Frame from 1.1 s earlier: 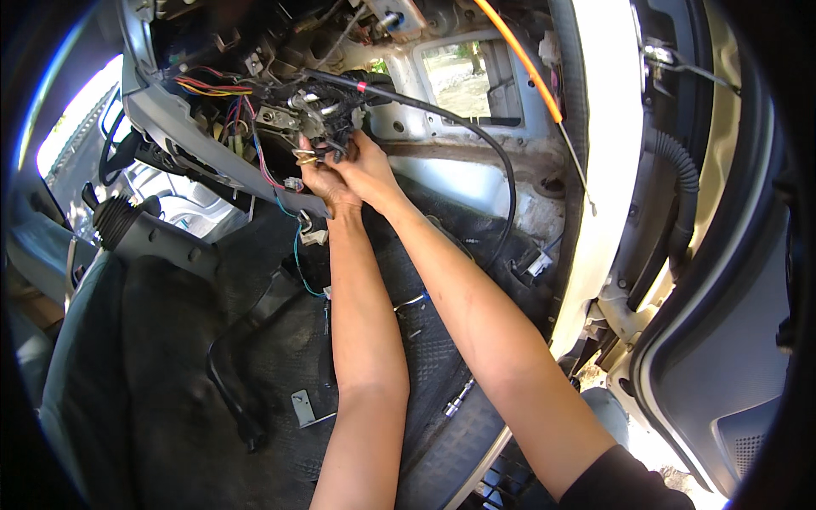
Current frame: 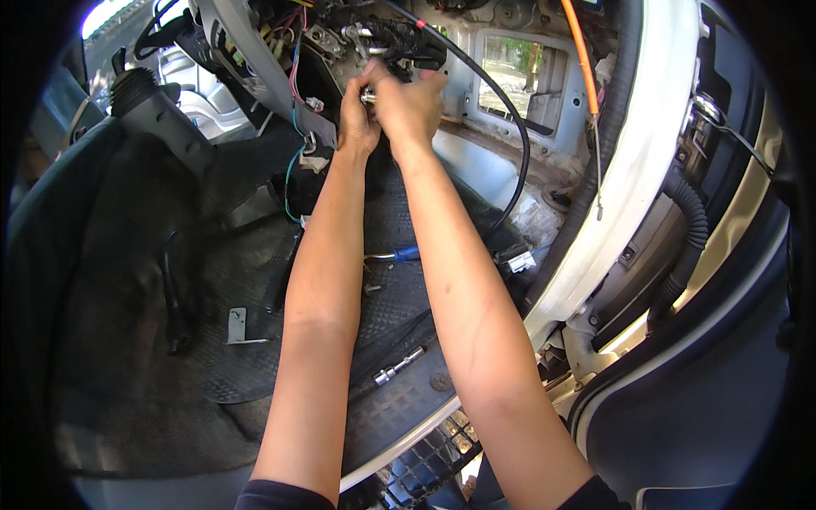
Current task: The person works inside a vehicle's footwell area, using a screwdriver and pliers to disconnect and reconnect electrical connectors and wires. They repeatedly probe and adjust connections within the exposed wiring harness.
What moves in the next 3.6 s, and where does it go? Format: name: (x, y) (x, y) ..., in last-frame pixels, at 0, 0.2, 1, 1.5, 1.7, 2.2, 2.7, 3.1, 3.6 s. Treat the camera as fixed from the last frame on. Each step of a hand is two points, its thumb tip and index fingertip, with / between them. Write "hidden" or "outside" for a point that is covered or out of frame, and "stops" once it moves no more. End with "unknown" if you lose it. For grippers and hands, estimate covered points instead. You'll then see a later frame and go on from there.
black electrical connector with yellow and white wires: (367, 97) (364, 99) (363, 94) (362, 93) (361, 92) (361, 91) (362, 91) (365, 102) (388, 127)
left hand: (364, 71)/(374, 77) (355, 69)/(370, 76) (350, 67)/(367, 72) (343, 65)/(366, 70) (344, 64)/(368, 73) (350, 69)/(368, 77) (350, 69)/(370, 77) (343, 77)/(376, 79) (350, 113)/(377, 118)
right hand: (392, 72)/(425, 80) (370, 114)/(384, 105) (365, 75)/(364, 76) (370, 80)/(368, 81) (368, 82)/(369, 78) (367, 84)/(371, 80) (368, 88)/(372, 81) (372, 94)/(376, 88) (396, 131)/(405, 128)

